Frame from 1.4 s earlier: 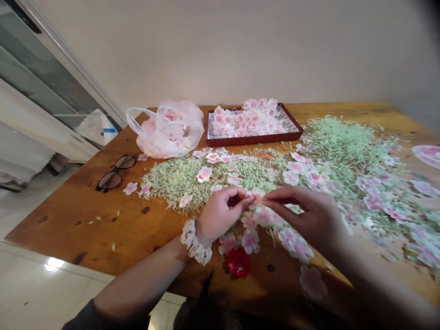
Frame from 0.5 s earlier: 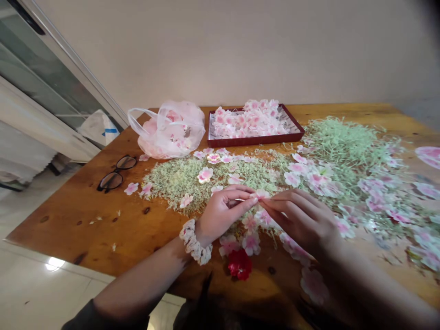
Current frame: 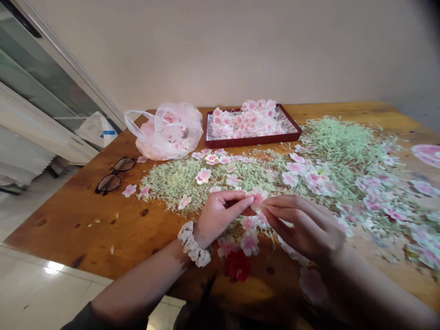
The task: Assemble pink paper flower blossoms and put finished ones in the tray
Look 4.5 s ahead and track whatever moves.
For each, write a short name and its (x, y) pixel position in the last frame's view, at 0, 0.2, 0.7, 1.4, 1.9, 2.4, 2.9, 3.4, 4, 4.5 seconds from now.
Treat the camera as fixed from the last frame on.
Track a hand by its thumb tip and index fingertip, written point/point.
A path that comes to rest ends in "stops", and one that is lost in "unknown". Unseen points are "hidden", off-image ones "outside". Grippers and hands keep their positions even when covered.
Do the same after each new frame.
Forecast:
pink blossom sprig: (254, 216) (254, 217) (251, 223) (247, 235) (248, 227) (253, 218) (256, 218) (241, 220) (235, 224) (243, 238)
pink paper flower petal: (258, 199) (257, 198) (260, 202) (260, 218) (258, 214) (273, 202) (279, 192) (260, 227) (263, 223) (262, 237)
left hand: (254, 200)/(256, 201) (254, 200)/(255, 204) (258, 208)/(260, 211) (260, 218)/(255, 217) (261, 212)/(254, 214) (255, 202)/(256, 205) (258, 210)/(257, 206) (248, 195)/(242, 204) (248, 195)/(241, 212) (264, 217)/(253, 228)
right hand: (268, 214)/(266, 213) (269, 214)/(265, 210) (272, 221)/(262, 213) (284, 241)/(262, 231) (259, 219)/(254, 194) (279, 210)/(275, 200) (283, 197)/(281, 192) (265, 229)/(259, 229) (268, 226)/(259, 222) (285, 249)/(263, 235)

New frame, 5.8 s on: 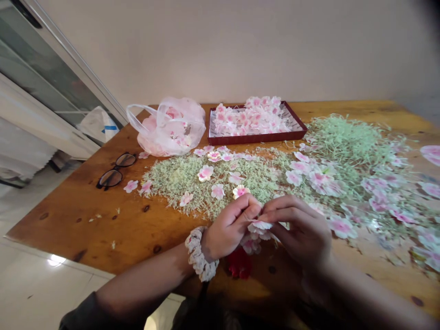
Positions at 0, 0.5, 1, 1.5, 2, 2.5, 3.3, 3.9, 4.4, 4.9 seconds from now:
pink blossom sprig: (254, 236) (255, 230) (263, 212) (257, 199) (270, 125) (237, 118) hidden hidden hidden hidden
pink paper flower petal: (261, 226) (256, 221) (270, 196) (263, 188) hidden hidden hidden hidden hidden hidden
pale pink paper flower petal: (205, 172) (205, 172) (205, 172) (205, 172) hidden hidden (208, 169) (273, 187) (278, 182) (289, 178)
left hand: (261, 205)/(255, 221) (263, 206)/(254, 219) (259, 200)/(260, 199) (251, 187)/(252, 196) (259, 122)/(259, 117) (235, 149)/(235, 147) (212, 163)/(212, 162) (265, 197)/(254, 196) (246, 225)/(244, 227) (253, 192)/(257, 190)
right hand: (265, 220)/(262, 222) (261, 219)/(266, 212) (273, 192)/(272, 195) (282, 183)/(277, 190) (307, 170)/(300, 176) (303, 169)/(296, 179) (285, 181)/(282, 188) (275, 190)/(274, 193) (279, 187)/(277, 187) (287, 182)/(289, 189)

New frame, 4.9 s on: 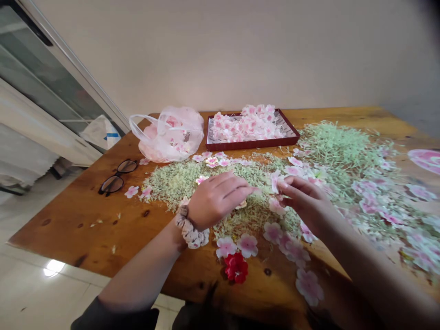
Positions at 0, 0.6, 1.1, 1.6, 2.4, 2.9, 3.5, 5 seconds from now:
pale pink paper flower petal: (276, 182) (268, 204) (264, 197) (263, 196) (261, 190) (259, 190) (258, 191) (263, 194)
left hand: (246, 196)/(250, 193) (255, 227)/(258, 222) (264, 197)/(258, 204) (261, 195)/(260, 202) (258, 192)/(257, 194) (258, 192)/(257, 194) (258, 191)/(256, 194) (259, 197)/(265, 193)
right hand: (278, 185)/(280, 192) (272, 202)/(281, 206) (269, 198)/(274, 191) (270, 196)/(272, 187) (264, 208)/(265, 211) (269, 195)/(270, 197) (283, 186)/(279, 184) (269, 200)/(274, 199)

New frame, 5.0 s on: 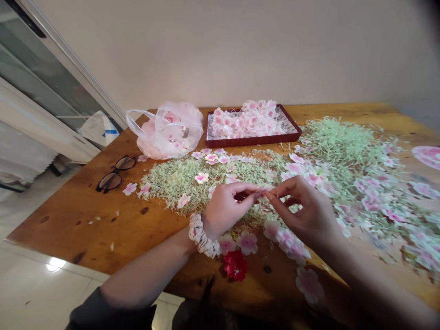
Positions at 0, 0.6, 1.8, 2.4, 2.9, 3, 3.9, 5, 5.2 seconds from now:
pale pink paper flower petal: (265, 192) (265, 191) (266, 189) (265, 188) (264, 190) (265, 190) (268, 193) (258, 198) (261, 196)
left hand: (260, 195)/(266, 190) (264, 194)/(270, 191) (262, 189)/(268, 188) (261, 189)/(266, 185) (263, 193)/(265, 187) (263, 194)/(266, 187) (271, 200)/(270, 192) (266, 206)/(267, 203) (269, 203)/(266, 200)
right hand: (270, 197)/(275, 197) (270, 198)/(274, 199) (275, 202)/(268, 198) (276, 200)/(268, 192) (273, 198)/(270, 192) (273, 198)/(270, 193) (271, 194)/(275, 191) (262, 200)/(267, 200) (265, 196)/(265, 198)

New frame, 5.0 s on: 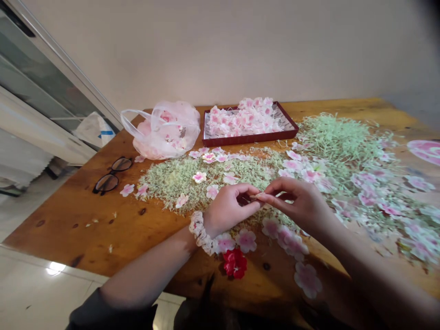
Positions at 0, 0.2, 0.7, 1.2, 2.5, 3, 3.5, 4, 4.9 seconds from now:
pale pink paper flower petal: (256, 196) (259, 193) (258, 191) (231, 167) (243, 182) (255, 219) (258, 226) (260, 215) (260, 204)
left hand: (263, 203)/(264, 200) (266, 200)/(264, 197) (268, 202)/(264, 197) (237, 167)/(234, 167) (248, 183)/(245, 182) (253, 216)/(261, 219) (257, 222)/(265, 229) (262, 216)/(260, 217) (260, 204)/(254, 197)
right hand: (260, 197)/(264, 197) (262, 194)/(263, 196) (262, 194)/(263, 194) (276, 180)/(274, 180) (259, 195)/(255, 195) (267, 209)/(265, 211) (263, 213)/(263, 218) (263, 205)/(263, 212) (257, 200)/(258, 207)

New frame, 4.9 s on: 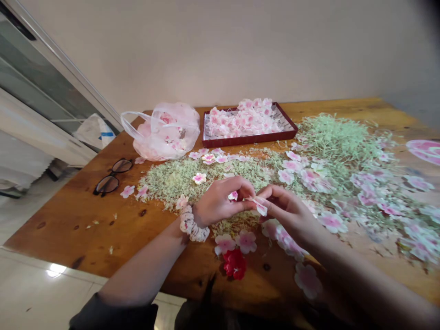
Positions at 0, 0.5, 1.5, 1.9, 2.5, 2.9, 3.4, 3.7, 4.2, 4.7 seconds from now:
pale pink paper flower petal: (260, 205) (257, 198) (236, 235) stops
pink and cream blossom sprig: (233, 195) (233, 195) (233, 195) (233, 195) (238, 202) (240, 200) (236, 197) (249, 201) (246, 200) (245, 198)
left hand: (259, 205)/(254, 198) (227, 164)/(225, 156) (231, 178)/(228, 170) (223, 170)/(224, 158) (248, 203)/(238, 190) (242, 194)/(238, 196) (240, 181)/(236, 186) (254, 193)/(250, 195) (244, 179)/(244, 188) (255, 192)/(250, 192)
right hand: (257, 202)/(258, 208) (263, 198)/(260, 198) (257, 200)/(252, 199) (279, 184)/(283, 186) (279, 187)/(284, 191) (279, 187)/(281, 189) (277, 188)/(277, 190) (261, 200)/(254, 198) (256, 199)/(252, 194) (259, 195)/(254, 204)

